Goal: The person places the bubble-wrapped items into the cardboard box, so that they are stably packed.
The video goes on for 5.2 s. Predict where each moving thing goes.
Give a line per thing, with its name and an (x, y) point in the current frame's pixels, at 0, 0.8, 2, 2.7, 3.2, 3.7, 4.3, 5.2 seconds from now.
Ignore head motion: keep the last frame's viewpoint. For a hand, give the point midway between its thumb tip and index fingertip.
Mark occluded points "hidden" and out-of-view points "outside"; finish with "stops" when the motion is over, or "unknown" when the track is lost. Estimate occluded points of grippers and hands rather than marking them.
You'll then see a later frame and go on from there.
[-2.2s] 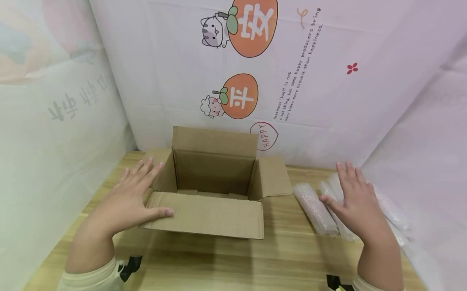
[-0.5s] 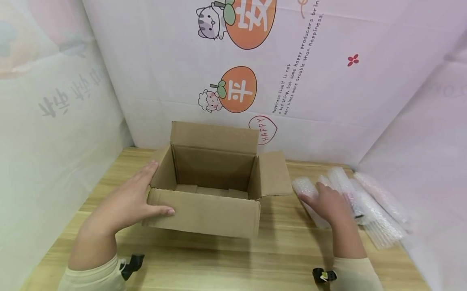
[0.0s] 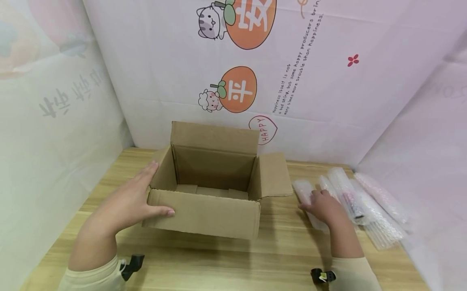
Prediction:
bubble-wrapped pale pink item: (311, 203) (311, 201) (324, 163) (301, 124) (260, 110) (222, 119) (211, 138) (209, 153)
right hand: (311, 200) (315, 200) (332, 166) (313, 131) (272, 119) (236, 124) (219, 140) (211, 151)

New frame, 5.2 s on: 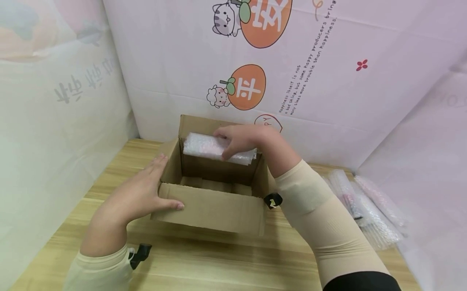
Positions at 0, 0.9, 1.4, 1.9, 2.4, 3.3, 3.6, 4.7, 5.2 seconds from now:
bubble-wrapped pale pink item: (219, 149) (215, 183) stops
bubble-wrapped pink item with dark tip: (348, 196) (348, 196) (348, 196) (348, 196) (348, 196) (348, 196) (355, 189) (356, 191) (362, 183)
right hand: (221, 147) (239, 137) (270, 131) (315, 125) (349, 142) (354, 182) (354, 189) (356, 193) (361, 186)

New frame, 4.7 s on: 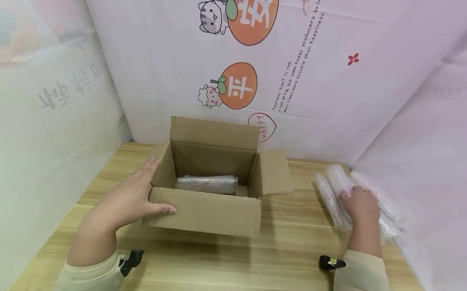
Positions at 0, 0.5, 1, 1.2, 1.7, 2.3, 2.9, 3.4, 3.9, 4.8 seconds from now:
bubble-wrapped pink item with dark tip: (344, 189) (348, 181) (350, 173) (350, 169) (341, 161) (325, 149) (290, 126) (248, 118) (216, 125) (204, 151)
right hand: (352, 190) (356, 183) (357, 176) (357, 174) (349, 168) (335, 159) (301, 135) (265, 124) (231, 129) (214, 152)

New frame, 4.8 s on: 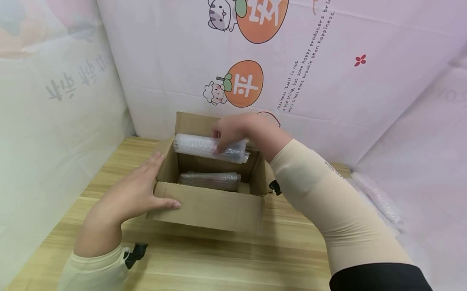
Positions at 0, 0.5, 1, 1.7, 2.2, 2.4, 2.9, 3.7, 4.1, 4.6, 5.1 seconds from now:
bubble-wrapped pink item with dark tip: (211, 148) (210, 164) (213, 179) stops
right hand: (221, 150) (219, 163) (218, 155) (248, 131) (280, 132) (293, 133) (318, 147) (336, 161) (341, 165) (347, 175) (333, 190)

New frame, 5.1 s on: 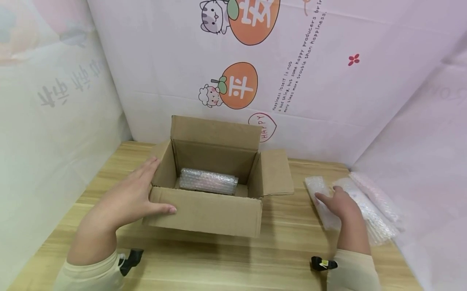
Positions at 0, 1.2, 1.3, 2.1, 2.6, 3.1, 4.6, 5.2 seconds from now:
flat bubble-wrapped white item: (323, 203) (322, 202) (323, 201) (330, 191) (334, 184) (336, 177) (313, 134) (280, 114)
right hand: (331, 190) (328, 196) (328, 194) (335, 185) (338, 176) (339, 170) (316, 129) (284, 113)

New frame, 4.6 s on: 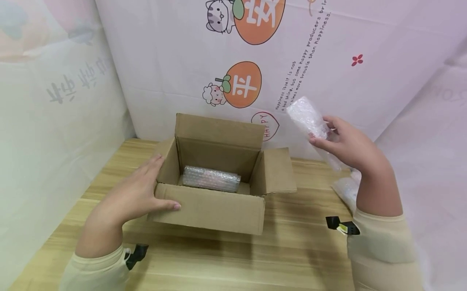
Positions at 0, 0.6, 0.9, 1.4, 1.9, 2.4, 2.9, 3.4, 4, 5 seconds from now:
flat bubble-wrapped white item: (317, 133) (286, 113) (261, 105) (229, 119) (216, 132) (213, 148) (210, 160) (206, 184) stops
right hand: (320, 128) (288, 112) (264, 106) (229, 115) (216, 131) (212, 147) (210, 155) (213, 140) (251, 129) (333, 138)

